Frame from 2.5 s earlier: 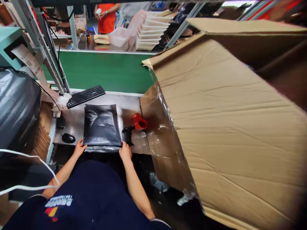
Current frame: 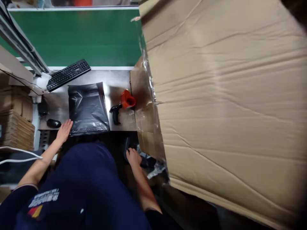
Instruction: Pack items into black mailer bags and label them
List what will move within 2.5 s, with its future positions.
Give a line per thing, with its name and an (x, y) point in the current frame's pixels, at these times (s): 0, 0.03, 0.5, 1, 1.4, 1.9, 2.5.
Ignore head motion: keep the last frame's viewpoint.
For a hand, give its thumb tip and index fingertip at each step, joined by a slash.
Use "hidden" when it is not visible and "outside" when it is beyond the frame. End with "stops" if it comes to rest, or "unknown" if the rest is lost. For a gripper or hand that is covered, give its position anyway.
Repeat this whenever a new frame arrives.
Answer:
left hand: (66, 132)/(72, 122) (66, 131)/(72, 122) (67, 135)/(76, 127) (65, 118)/(64, 123) (66, 107)/(66, 113) (68, 105)/(69, 109) (70, 104)/(70, 107)
right hand: (125, 147)/(124, 145) (125, 147)/(124, 145) (111, 131)/(102, 127) (106, 113)/(105, 116) (107, 104)/(109, 109) (105, 98)/(104, 103) (103, 98)/(105, 103)

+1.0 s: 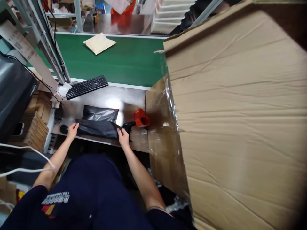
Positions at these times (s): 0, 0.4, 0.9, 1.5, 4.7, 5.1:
white shipping label: (19, 43) (19, 43) (19, 43) (19, 43) (38, 51) (102, 114)
left hand: (78, 125)/(76, 130) (82, 115)/(80, 121) (83, 113)/(83, 117) (85, 113)/(84, 115) (56, 60)/(58, 62) (92, 112)/(90, 115)
right hand: (119, 128)/(117, 130) (122, 119)/(122, 125) (119, 112)/(118, 117) (117, 112)/(118, 117) (113, 119)/(113, 116) (107, 116)/(106, 117)

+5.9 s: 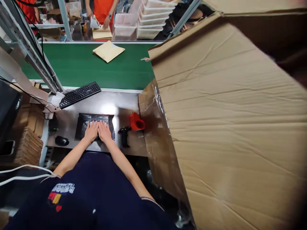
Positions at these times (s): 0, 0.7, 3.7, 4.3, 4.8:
left hand: (96, 130)/(98, 124) (85, 131)/(82, 122) unknown
right hand: (100, 130)/(100, 123) (105, 148)/(105, 147) unknown

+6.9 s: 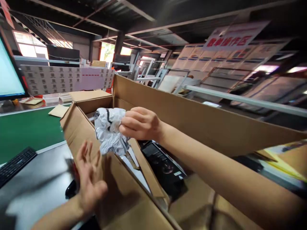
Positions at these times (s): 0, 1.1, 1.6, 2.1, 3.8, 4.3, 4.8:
black item wrapped in crumpled grey plastic: (111, 130) hidden (6, 205) (13, 195) (20, 199) (30, 188) (26, 196)
right hand: (119, 125)/(122, 131) (7, 212)/(12, 198) (14, 197)/(21, 190) (28, 194)/(33, 182) (48, 170)/(44, 175) (43, 179)/(45, 175) (40, 171)/(48, 170)

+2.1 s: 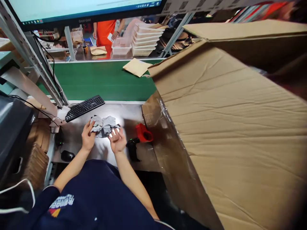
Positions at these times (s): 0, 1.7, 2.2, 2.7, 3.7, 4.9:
black item wrapped in crumpled grey plastic: (104, 126) (104, 131) (114, 128) (103, 130) (99, 132) (96, 147)
right hand: (115, 131)/(114, 124) (129, 121)/(123, 123) (130, 127)/(128, 125) (113, 119)/(118, 120) (102, 136)/(106, 128) (102, 149)/(99, 145)

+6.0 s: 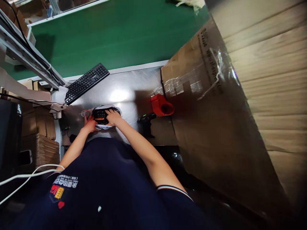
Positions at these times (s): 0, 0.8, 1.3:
left hand: (97, 130)/(97, 127) (95, 129)/(96, 127) (86, 118)/(87, 112)

